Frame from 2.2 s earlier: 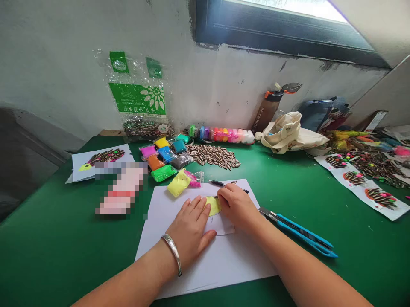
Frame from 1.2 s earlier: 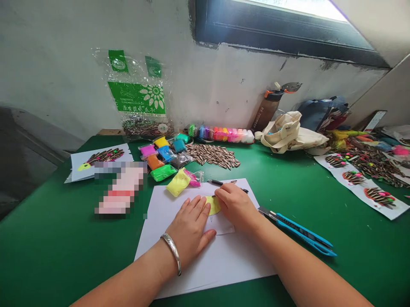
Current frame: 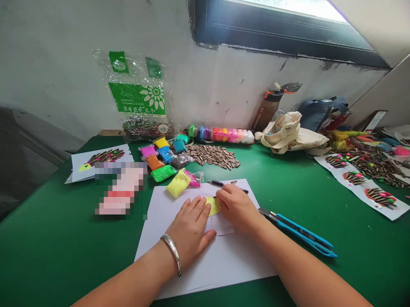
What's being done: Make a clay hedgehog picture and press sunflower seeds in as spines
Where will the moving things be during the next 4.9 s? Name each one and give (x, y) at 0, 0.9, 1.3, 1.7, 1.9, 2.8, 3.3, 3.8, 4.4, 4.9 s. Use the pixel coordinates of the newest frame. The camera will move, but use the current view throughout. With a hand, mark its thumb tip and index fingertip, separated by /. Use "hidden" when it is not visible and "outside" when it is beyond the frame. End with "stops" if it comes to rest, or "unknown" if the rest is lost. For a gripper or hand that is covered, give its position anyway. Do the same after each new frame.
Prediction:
sunflower seed: (215, 197) (215, 195) (216, 196) (216, 196) (214, 197) (210, 196) (209, 196) (219, 189) (218, 198) (218, 198)
right hand: (221, 195)/(221, 204) (221, 194)/(218, 200) (222, 195)/(220, 201) (221, 195)/(219, 200) (220, 195)/(218, 201) (216, 196)/(214, 200) (215, 196)/(213, 200) (224, 188)/(220, 191) (224, 197)/(219, 200) (224, 197)/(220, 202)

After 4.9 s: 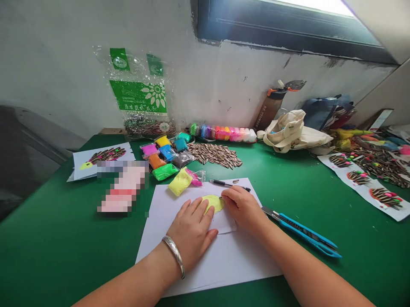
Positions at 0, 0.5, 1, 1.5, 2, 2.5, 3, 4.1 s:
sunflower seed: (220, 197) (222, 198) (222, 198) (222, 198) (219, 208) (219, 210) (217, 211) (214, 213)
right hand: (226, 196)/(222, 201) (228, 196)/(224, 201) (228, 198)/(226, 203) (227, 197)/(224, 201) (225, 203)/(223, 209) (223, 204)/(222, 211) (221, 206)/(220, 214) (218, 208)/(218, 215)

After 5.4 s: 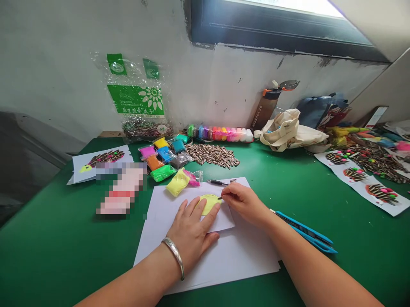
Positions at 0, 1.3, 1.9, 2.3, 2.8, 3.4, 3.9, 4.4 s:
sunflower seed: (220, 198) (217, 197) (214, 196) (213, 195) (209, 195) (206, 195) (204, 195) hidden
left hand: (214, 231)/(218, 208) (208, 236)/(210, 214) (211, 237)/(211, 215) (211, 239)/(210, 215) (212, 238)/(210, 216) (210, 237)/(211, 214) stops
right hand: (225, 196)/(223, 200) (221, 195)/(219, 199) (219, 192)/(216, 196) (218, 192)/(215, 196) (215, 193)/(213, 197) (212, 193)/(210, 198) (210, 194)/(207, 198) (208, 193)/(206, 199)

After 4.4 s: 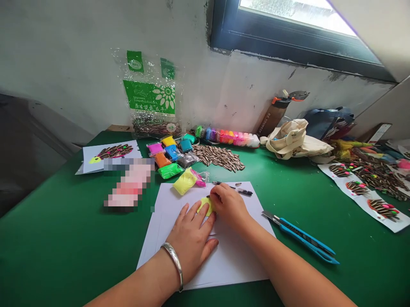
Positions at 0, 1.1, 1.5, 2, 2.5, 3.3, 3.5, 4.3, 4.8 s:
left hand: (212, 238)/(215, 214) (212, 238)/(217, 216) (212, 237)/(217, 214) (212, 238)/(217, 215) (212, 238)/(217, 216) (212, 238)/(217, 216) (212, 237)/(217, 216) (200, 218)/(204, 208) (196, 213)/(200, 205)
right hand: (214, 194)/(212, 199) (230, 193)/(224, 192) (220, 201)/(210, 201) (223, 202)/(213, 203) (222, 201)/(217, 205) (227, 199)/(221, 206) (229, 200)/(223, 207) (232, 189)/(226, 188) (237, 194)/(234, 201)

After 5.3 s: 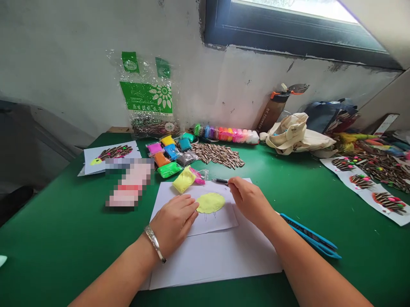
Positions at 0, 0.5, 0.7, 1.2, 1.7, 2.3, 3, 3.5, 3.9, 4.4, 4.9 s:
sunflower seed: hidden (205, 211) (204, 209) (214, 198) (210, 203) (208, 213) (210, 212) (209, 213) (208, 212) (216, 212) (215, 211)
left hand: (195, 212)/(202, 206) (193, 211)/(201, 209) (193, 213)/(200, 210) (194, 220)/(203, 210) (195, 225)/(203, 211) (198, 230)/(206, 210) (199, 230)/(207, 211) (200, 230)/(207, 212) (200, 229)/(207, 208) (200, 229)/(209, 211) (201, 229)/(209, 212)
right hand: (231, 187)/(228, 190) (210, 207)/(205, 212) (211, 206)/(206, 211) (221, 195)/(215, 200) (217, 200)/(213, 206) (215, 209)/(214, 216) (218, 209)/(218, 217) (218, 211)/(217, 217) (216, 211)/(215, 217) (223, 206)/(222, 212) (221, 206)/(222, 213)

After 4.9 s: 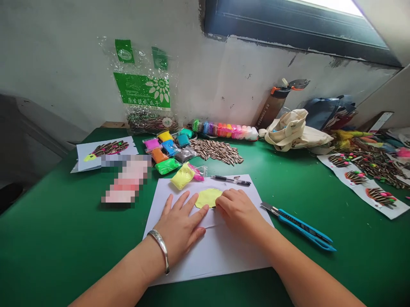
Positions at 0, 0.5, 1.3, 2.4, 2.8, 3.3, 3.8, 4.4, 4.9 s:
sunflower seed: (214, 207) (213, 206) hidden hidden hidden (206, 203) (207, 202) stops
right hand: (220, 203)/(221, 210) (219, 203)/(221, 210) (225, 217)/(217, 218) (217, 205)/(210, 209) (207, 202)/(203, 206) (213, 200)/(208, 203) (212, 201)/(208, 203) (215, 198)/(210, 202) (215, 198)/(212, 203)

